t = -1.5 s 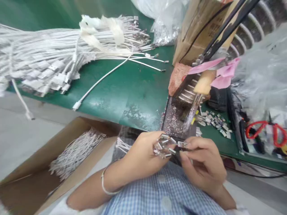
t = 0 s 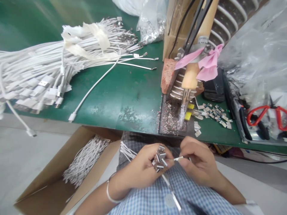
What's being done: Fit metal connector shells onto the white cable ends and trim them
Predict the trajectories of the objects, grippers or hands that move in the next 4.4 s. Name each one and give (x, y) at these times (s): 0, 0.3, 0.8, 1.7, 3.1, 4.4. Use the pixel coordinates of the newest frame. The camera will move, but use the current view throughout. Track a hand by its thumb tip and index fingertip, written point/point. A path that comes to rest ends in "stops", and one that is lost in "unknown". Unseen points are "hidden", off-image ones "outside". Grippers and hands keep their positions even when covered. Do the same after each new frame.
bunch of white cables with metal USB plugs: (160, 159) (159, 156) (158, 154) (159, 138) (163, 137) (160, 145)
left hand: (174, 162)/(171, 166) (171, 155)/(168, 162) (170, 154)/(168, 159) (171, 138)/(168, 145) (173, 137)/(172, 143) (175, 148)/(169, 156)
right hand: (180, 159)/(182, 161) (180, 153)/(184, 162) (181, 150)/(184, 162) (184, 147)/(184, 148) (183, 144)/(182, 146) (186, 153)/(184, 154)

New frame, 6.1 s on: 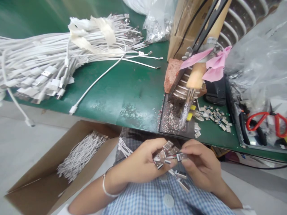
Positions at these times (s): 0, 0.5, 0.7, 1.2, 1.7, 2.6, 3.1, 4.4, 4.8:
bunch of white cables with metal USB plugs: (165, 156) (156, 158) (159, 157) (159, 157) (160, 153) (159, 154) (160, 154) (160, 135) (160, 135)
left hand: (176, 161)/(166, 162) (175, 165)/(156, 160) (176, 162)/(167, 160) (175, 159)/(173, 166) (171, 154)/(170, 161) (173, 155)/(170, 162) (173, 156)/(172, 163) (173, 136)/(172, 143) (173, 137)/(173, 143)
right hand: (184, 161)/(181, 154) (186, 160)/(184, 164) (186, 155)/(187, 163) (181, 150)/(184, 161) (185, 156)/(174, 150) (184, 152)/(180, 153) (182, 151)/(177, 155) (187, 143)/(187, 145) (187, 143)/(186, 145)

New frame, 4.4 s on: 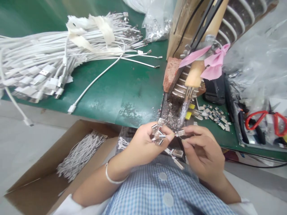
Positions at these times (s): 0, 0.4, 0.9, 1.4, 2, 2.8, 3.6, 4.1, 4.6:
bunch of white cables with metal USB plugs: (158, 134) (159, 134) (158, 134) (158, 135) (158, 130) (158, 129) (157, 137) (166, 166) (161, 154)
left hand: (171, 135)/(171, 142) (171, 136)/(171, 142) (171, 137)/(170, 144) (170, 139)/(169, 143) (173, 134)/(166, 137) (173, 133)/(166, 136) (173, 140)/(166, 143) (173, 169)/(169, 170) (169, 153)/(168, 160)
right hand: (185, 142)/(185, 144) (185, 142)/(185, 144) (184, 141)/(185, 142) (183, 144)/(182, 146) (182, 141)/(183, 142) (180, 139)/(180, 140) (184, 145)/(184, 147) (178, 155)/(175, 152) (183, 148)/(180, 150)

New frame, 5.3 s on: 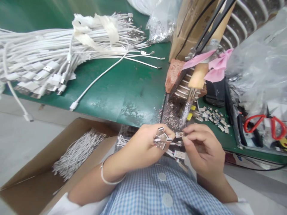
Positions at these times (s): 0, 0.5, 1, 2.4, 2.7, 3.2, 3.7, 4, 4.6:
bunch of white cables with metal USB plugs: (162, 139) (162, 139) (162, 140) (162, 140) (162, 141) (161, 141) (161, 143) (161, 143) (165, 155)
left hand: (167, 139)/(172, 144) (170, 136)/(172, 140) (167, 137)/(173, 140) (172, 134)/(173, 139) (171, 136)/(174, 139) (173, 135)/(174, 139) (166, 138)/(172, 142) (169, 137)/(173, 142) (179, 155)/(173, 159)
right hand: (185, 139)/(186, 142) (186, 138)/(185, 141) (184, 136)/(183, 140) (185, 139)/(185, 142) (186, 141)/(186, 144) (185, 140)/(186, 142) (184, 140)/(184, 143) (184, 141)/(185, 144) (194, 151)/(195, 154)

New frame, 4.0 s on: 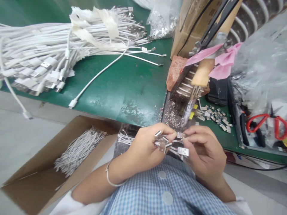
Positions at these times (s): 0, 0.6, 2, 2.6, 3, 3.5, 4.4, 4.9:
bunch of white cables with metal USB plugs: (162, 142) (166, 154) (162, 158) (162, 158) (160, 150) (162, 142) (161, 145) (160, 148)
left hand: (170, 136)/(174, 141) (180, 155)/(173, 159) (169, 150)/(172, 156) (174, 152)/(177, 156) (171, 143)/(173, 148) (174, 134)/(175, 139) (172, 138)/(175, 143) (173, 142)/(174, 147)
right hand: (185, 141)/(186, 143) (195, 150)/(197, 154) (184, 152)/(185, 150) (185, 148)/(187, 153) (185, 145)/(187, 147) (186, 139)/(186, 141) (185, 142)/(185, 145) (189, 146)/(190, 149)

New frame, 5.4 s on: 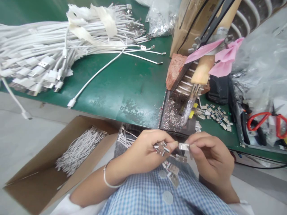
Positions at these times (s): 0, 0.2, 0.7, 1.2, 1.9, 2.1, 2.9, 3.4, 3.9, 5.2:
bunch of white cables with metal USB plugs: (162, 149) (169, 159) (171, 163) (161, 157) (161, 145) (161, 144) (161, 144) (160, 148) (161, 144) (159, 144)
left hand: (177, 145)/(174, 153) (178, 158)/(175, 163) (175, 165)/(172, 160) (172, 151)/(171, 156) (170, 139)/(170, 142) (170, 138)/(170, 141) (171, 138)/(171, 141) (166, 143)/(171, 145) (170, 137)/(169, 142) (167, 137)/(167, 142)
right hand: (192, 146)/(193, 150) (183, 155)/(183, 153) (179, 160)/(173, 160) (190, 150)/(189, 145) (187, 140)/(188, 141) (187, 139)/(187, 140) (185, 138)/(185, 140) (186, 143)/(186, 144) (185, 139)/(185, 142) (182, 139)/(181, 141)

